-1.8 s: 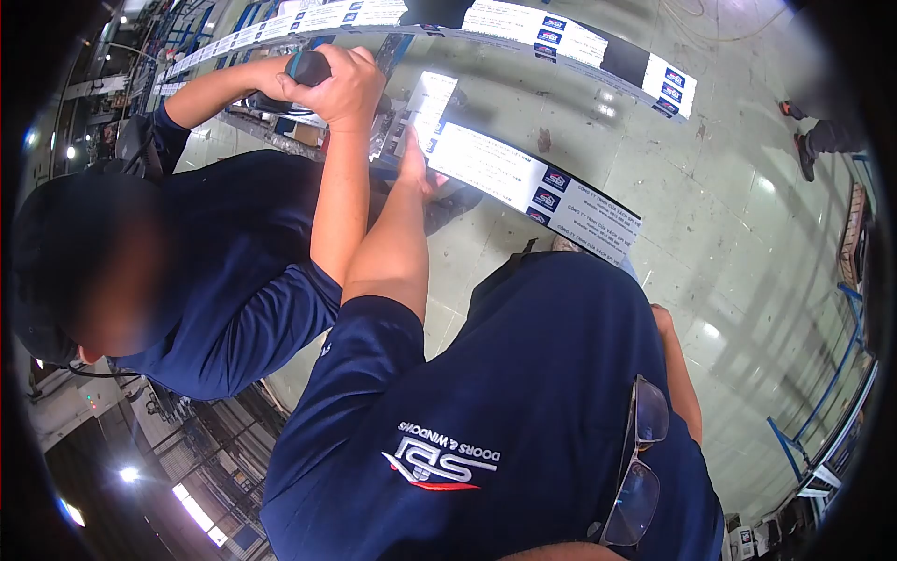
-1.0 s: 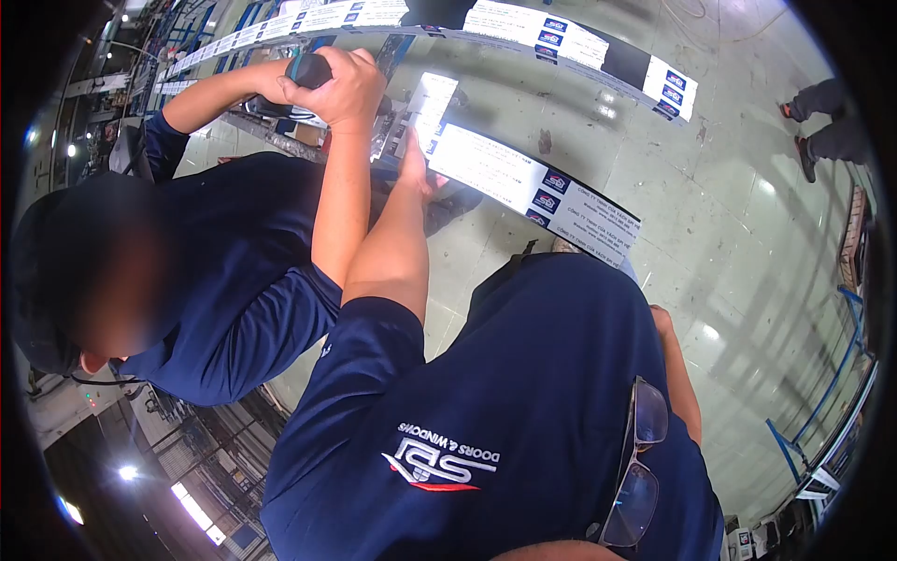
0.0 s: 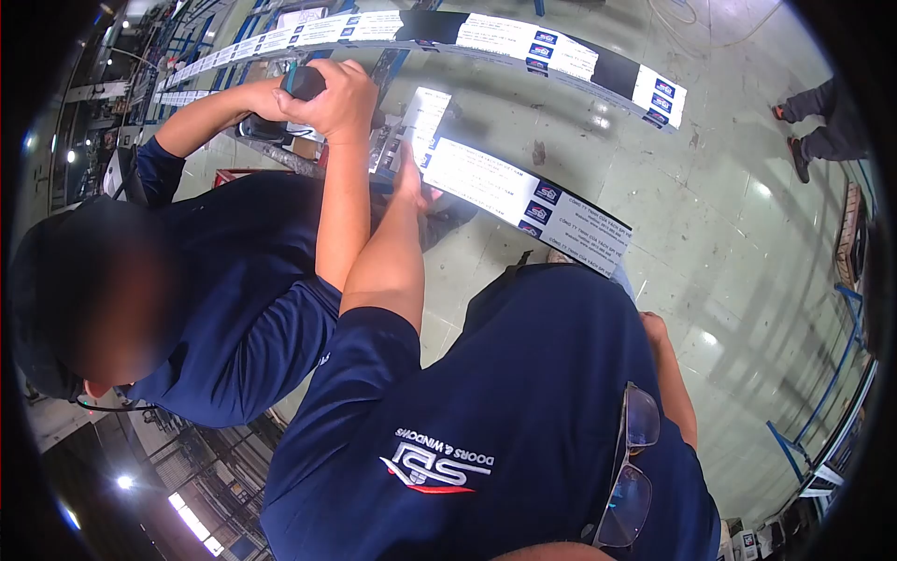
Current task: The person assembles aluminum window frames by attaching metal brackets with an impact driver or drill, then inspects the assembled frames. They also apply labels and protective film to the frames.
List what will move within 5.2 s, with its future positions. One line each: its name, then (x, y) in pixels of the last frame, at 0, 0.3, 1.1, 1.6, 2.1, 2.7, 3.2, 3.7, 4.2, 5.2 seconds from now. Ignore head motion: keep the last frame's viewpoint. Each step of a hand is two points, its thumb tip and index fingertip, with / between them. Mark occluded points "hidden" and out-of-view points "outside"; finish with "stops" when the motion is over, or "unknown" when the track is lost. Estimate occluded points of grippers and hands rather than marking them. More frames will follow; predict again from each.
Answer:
right hand: (635, 308)/(634, 316) (634, 310)/(633, 316) (634, 307)/(617, 319) (631, 305)/(617, 317) (627, 300)/(616, 310) (627, 301)/(619, 310) (625, 300)/(618, 311) (627, 301)/(619, 311) (628, 304)/(618, 314) (601, 281)/(588, 290)

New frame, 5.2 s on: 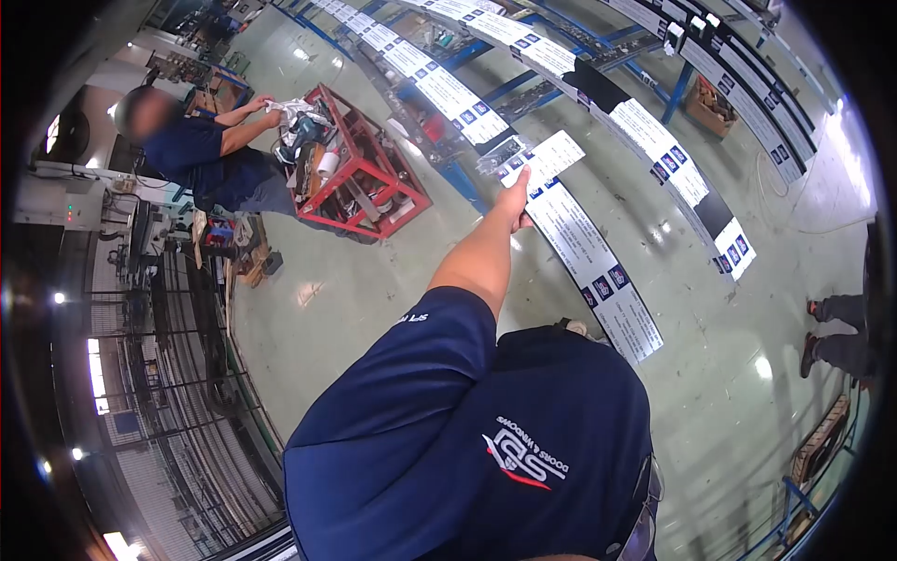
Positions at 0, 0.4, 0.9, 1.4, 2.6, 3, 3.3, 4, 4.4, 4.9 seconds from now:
right hand: (609, 370)/(593, 373) (592, 374)/(578, 377) (573, 373)/(562, 376) (573, 383)/(565, 386) (619, 399)/(602, 405) stops

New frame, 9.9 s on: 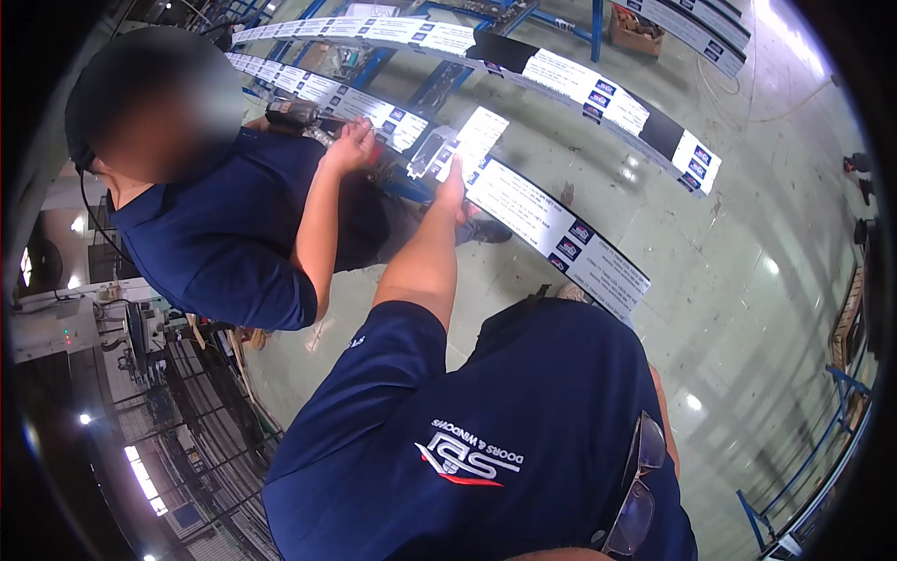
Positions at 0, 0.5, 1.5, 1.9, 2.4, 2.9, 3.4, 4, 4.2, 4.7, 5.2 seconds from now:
right hand: (639, 349)/(626, 353) (639, 352)/(628, 356) (637, 353)/(626, 357) (652, 294)/(640, 298) (632, 294)/(626, 299) (617, 316)/(613, 318) (610, 321)/(606, 320) (603, 326)/(601, 322) (602, 327)/(600, 323) (612, 351)/(611, 345) (624, 365)/(625, 357)

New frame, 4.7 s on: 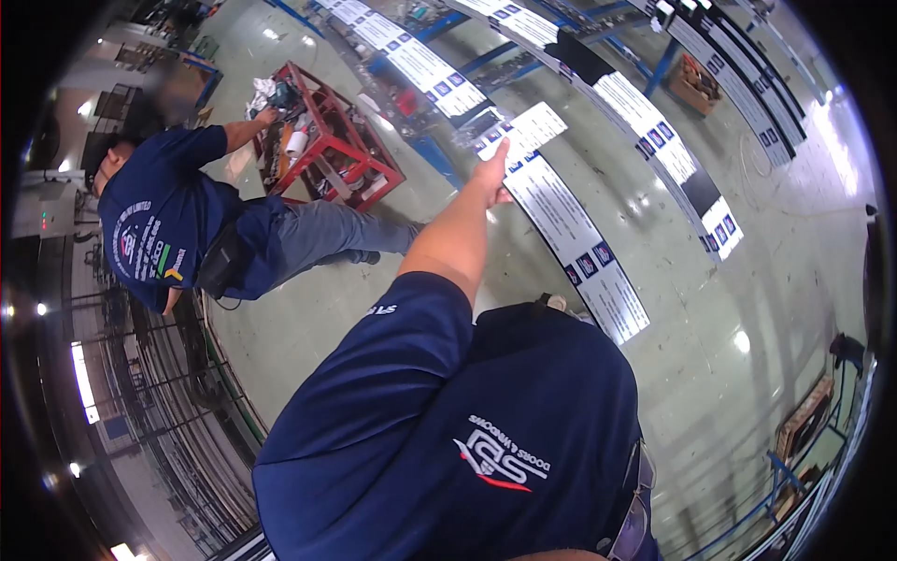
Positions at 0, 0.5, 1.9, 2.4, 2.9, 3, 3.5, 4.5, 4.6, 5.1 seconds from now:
yellow tape measure with black strap: hidden hidden (661, 367) (615, 194) (536, 150) (532, 144) (577, 187) (651, 278) stops
right hand: (586, 373)/(587, 367) (592, 389)/(594, 382) (658, 360)/(658, 357) (590, 219)/(591, 196) (526, 166)/(523, 153) (521, 162)/(520, 152) (521, 157)/(520, 151) (641, 274)/(660, 263) stops

